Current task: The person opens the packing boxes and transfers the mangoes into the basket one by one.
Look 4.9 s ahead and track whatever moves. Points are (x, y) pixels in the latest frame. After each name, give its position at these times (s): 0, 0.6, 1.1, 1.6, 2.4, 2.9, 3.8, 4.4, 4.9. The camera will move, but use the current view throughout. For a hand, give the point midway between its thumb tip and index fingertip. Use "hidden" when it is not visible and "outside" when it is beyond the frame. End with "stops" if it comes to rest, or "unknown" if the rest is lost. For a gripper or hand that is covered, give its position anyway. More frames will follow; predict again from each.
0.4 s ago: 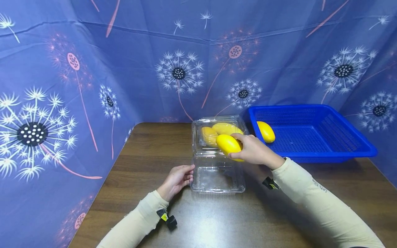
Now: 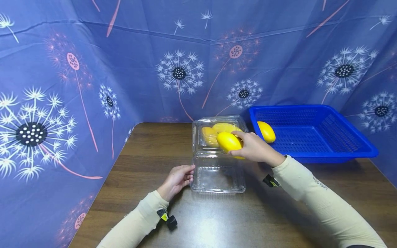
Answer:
yellow mango: (231, 145) (233, 141) (236, 137) (239, 136) (242, 132) (244, 130) (254, 125) (263, 122) (268, 121)
right hand: (235, 143) (238, 139) (240, 136) (242, 135) (245, 131) (248, 129) (258, 123) (267, 120) (273, 119)

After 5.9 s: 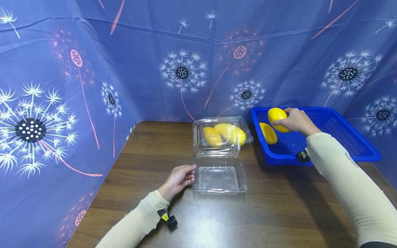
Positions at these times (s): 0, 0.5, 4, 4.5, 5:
yellow mango: (279, 120) (280, 119) hidden hidden (283, 133)

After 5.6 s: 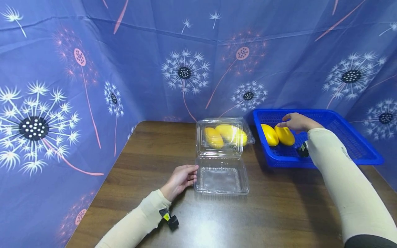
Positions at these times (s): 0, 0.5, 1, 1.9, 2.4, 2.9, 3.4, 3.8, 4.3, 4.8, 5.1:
right hand: (286, 124) (286, 123) (283, 123) (279, 127) (277, 128) (271, 134) (265, 141) (260, 149) (254, 159) (251, 166) (249, 170)

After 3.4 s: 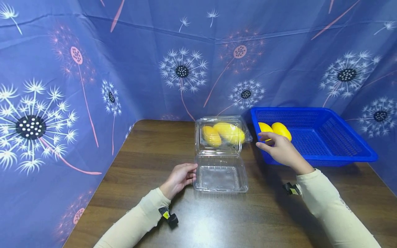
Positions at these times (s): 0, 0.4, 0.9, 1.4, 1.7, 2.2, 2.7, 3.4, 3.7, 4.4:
empty clear plastic clamshell box: (220, 159) (220, 159) (220, 159) (220, 159) (220, 159) (220, 159) (221, 160) (218, 158) (215, 155) (203, 146)
left hand: (200, 168) (200, 168) (200, 167) (200, 167) (200, 167) (201, 167) (202, 168) (199, 166) (196, 164) (184, 156)
right hand: (262, 139) (257, 147) (251, 157) (249, 164) (247, 167) (247, 170) (248, 171) (246, 170) (243, 168) (230, 159)

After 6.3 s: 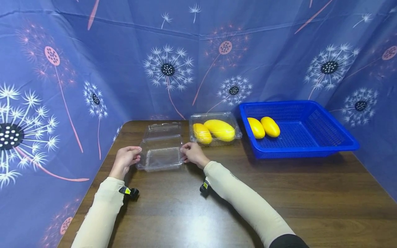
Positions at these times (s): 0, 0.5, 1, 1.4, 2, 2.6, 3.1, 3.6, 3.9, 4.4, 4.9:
empty clear plastic clamshell box: (162, 146) (158, 144) (156, 145) (154, 145) (153, 145) (148, 147) stops
left hand: (144, 150) (137, 148) (133, 149) (132, 149) (130, 147) (128, 147) (129, 142) (139, 135) (146, 133) (158, 130) (169, 126)
right hand: (184, 151) (177, 150) (173, 150) (172, 150) (173, 149) (176, 148) (181, 147) (187, 143) (192, 139) (200, 129) (213, 120)

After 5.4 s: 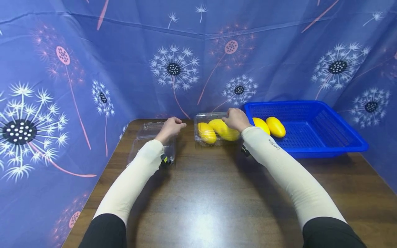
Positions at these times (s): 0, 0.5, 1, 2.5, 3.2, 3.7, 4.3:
left hand: (187, 124) (196, 125) (200, 126) (199, 128) (196, 126) (195, 127) (194, 131)
right hand: (229, 117) (233, 119) (234, 120) (235, 123) (235, 120) (235, 118) (238, 121)

